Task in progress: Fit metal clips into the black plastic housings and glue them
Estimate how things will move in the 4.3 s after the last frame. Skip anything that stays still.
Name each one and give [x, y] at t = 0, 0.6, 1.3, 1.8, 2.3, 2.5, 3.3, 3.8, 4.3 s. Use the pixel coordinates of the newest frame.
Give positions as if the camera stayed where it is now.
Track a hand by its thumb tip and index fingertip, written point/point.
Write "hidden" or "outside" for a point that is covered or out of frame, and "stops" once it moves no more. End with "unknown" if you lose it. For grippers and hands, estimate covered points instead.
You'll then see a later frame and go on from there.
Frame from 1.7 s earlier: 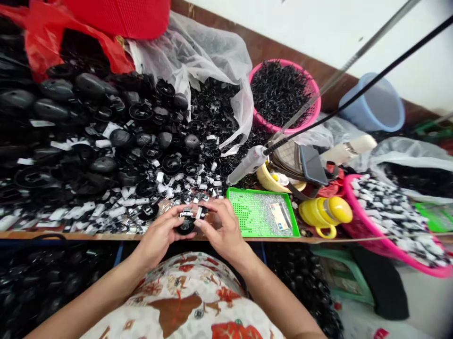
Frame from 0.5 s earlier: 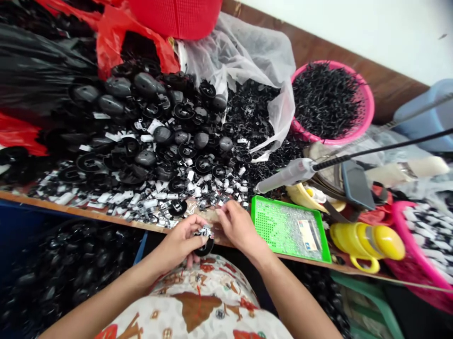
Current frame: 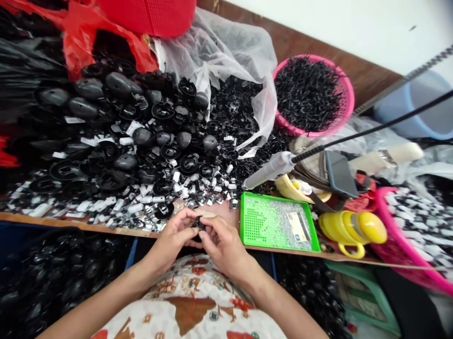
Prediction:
round black plastic housing: [197, 229] [192, 234] [187, 235] [188, 233] [188, 232] [181, 231] [201, 229] [199, 229] [197, 234]
left hand: [203, 228]/[199, 220] [200, 233]/[196, 227] [194, 231]/[190, 222] [194, 225]/[190, 219] [192, 227]/[189, 219] [186, 224]/[184, 217] [205, 226]/[201, 218] [202, 222]/[198, 214] [203, 229]/[196, 224]
right hand: [204, 233]/[199, 222] [203, 229]/[197, 220] [159, 180]/[165, 183] [187, 176]/[187, 180] [174, 171]/[175, 173] [190, 186]/[189, 187] [213, 213]/[216, 217] [210, 218]/[214, 221] [201, 219]/[209, 228]

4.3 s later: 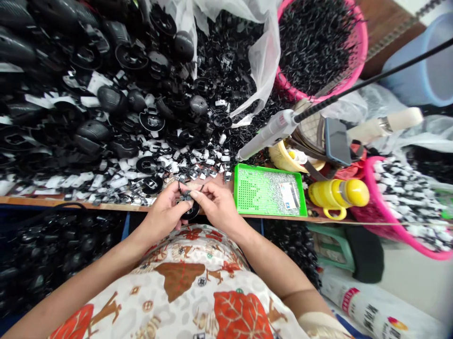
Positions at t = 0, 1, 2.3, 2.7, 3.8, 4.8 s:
round black plastic housing: [189, 205] [166, 210] [174, 208] [178, 204] [181, 212] [172, 213]
left hand: [195, 201]/[187, 196] [167, 198]/[170, 194] [171, 193]/[174, 194] [178, 188]/[178, 190] [182, 191]/[182, 197] [173, 195]/[176, 199]
right hand: [192, 190]/[201, 200] [185, 175]/[186, 175] [195, 178]/[194, 182] [194, 198]/[189, 188] [216, 150]/[213, 145] [242, 156]/[236, 142]

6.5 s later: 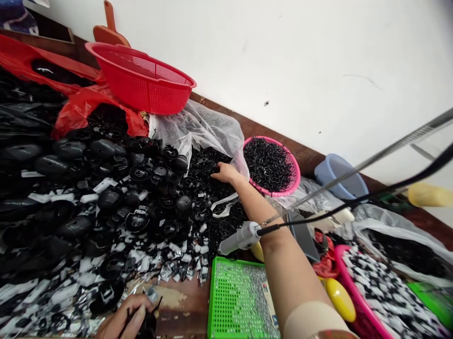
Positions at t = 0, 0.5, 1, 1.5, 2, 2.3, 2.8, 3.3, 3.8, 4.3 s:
round black plastic housing: hidden [136, 333] [149, 337] outside outside [154, 338] outside outside outside [144, 336]
small black plastic clip piece: hidden hidden [216, 285] [225, 279] [226, 290] [218, 307] [222, 298] [249, 308] stops
right hand: [211, 177]/[216, 170] [239, 184]/[237, 181] [248, 282]/[245, 271] [223, 280]/[221, 267] [233, 296]/[221, 278] [226, 311]/[229, 280] [216, 305]/[220, 281] outside/[193, 311] outside/[165, 321] outside/[181, 316]

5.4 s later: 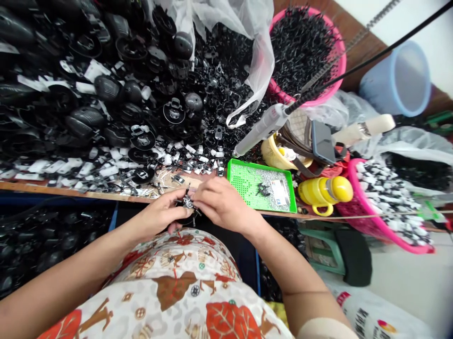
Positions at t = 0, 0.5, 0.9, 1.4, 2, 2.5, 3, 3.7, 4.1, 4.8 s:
round black plastic housing: [185, 208] [190, 195] [191, 190] [218, 191] [220, 187] [219, 187] [219, 189] [238, 184] [233, 185] [220, 189]
grey corded electric screwdriver: [260, 130] [260, 130] [260, 130] [280, 133] [282, 152] [300, 158] [288, 156] [324, 163] [292, 157] [304, 163]
left hand: [193, 211]/[198, 199] [190, 204]/[194, 184] [199, 186]/[192, 178] [229, 187]/[217, 181] [229, 183]/[218, 179] [230, 183]/[217, 180] [231, 183]/[217, 182] [239, 191]/[247, 188] [237, 189]/[241, 179] [231, 185]/[218, 182]
right hand: [193, 203]/[191, 199] [189, 195]/[192, 202] [267, 147]/[271, 136] [257, 146]/[264, 134] [258, 155]/[263, 148] [258, 161]/[255, 153] [251, 162]/[250, 152] [292, 159]/[294, 151] [267, 158]/[271, 153] [268, 165]/[263, 154]

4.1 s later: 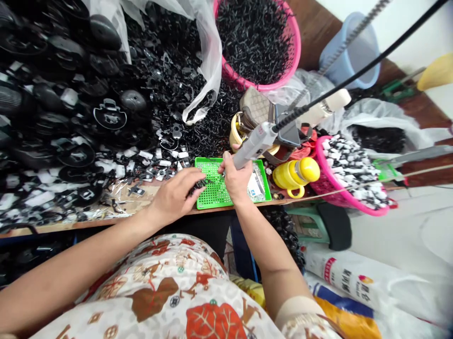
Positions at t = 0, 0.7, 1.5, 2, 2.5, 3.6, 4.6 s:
round black plastic housing: [196, 186] [183, 193] [180, 195] [180, 196] [180, 195] [183, 198] [184, 200]
grey corded electric screwdriver: [251, 147] [251, 154] [228, 155] [223, 157] [261, 144] [262, 148] [237, 147]
left hand: [202, 190]/[204, 178] [193, 186]/[182, 185] [195, 188]/[181, 187] [195, 187]/[182, 186] [191, 188]/[180, 186] [187, 181]/[181, 187] [188, 183]/[183, 189]
right hand: [225, 151]/[233, 146] [212, 162]/[215, 149] [190, 169]/[194, 161] [187, 170]/[193, 162] [217, 156]/[223, 144] [223, 154]/[228, 143] [198, 157]/[207, 148]

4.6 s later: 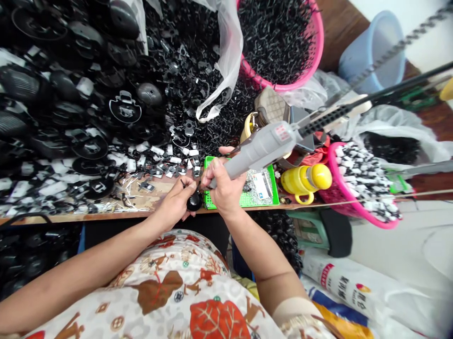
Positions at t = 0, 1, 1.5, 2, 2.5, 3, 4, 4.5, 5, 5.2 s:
round black plastic housing: [194, 200] [176, 196] [186, 195] [186, 194] [211, 190] [194, 193] [194, 194] [192, 193] [148, 210] [144, 219]
grey corded electric screwdriver: [256, 152] [274, 148] [266, 150] [287, 155] [298, 161] [264, 147] [273, 157] [238, 155] [218, 135] [212, 125]
left hand: [199, 183]/[193, 188] [180, 181]/[175, 183] [202, 199]/[188, 186] [199, 197]/[189, 186] [218, 179]/[211, 180] [209, 197]/[196, 186] [212, 200]/[196, 187] [209, 201]/[199, 186] [158, 216]/[151, 185] [155, 225]/[157, 209]
right hand: [216, 159]/[223, 149] [244, 149]/[252, 145] [238, 153]/[245, 151] [246, 154]/[252, 144] [253, 156]/[257, 147] [235, 150]/[243, 148] [231, 159]/[233, 144] [197, 161]/[206, 154] [208, 159]/[226, 142] [173, 204]/[166, 200]

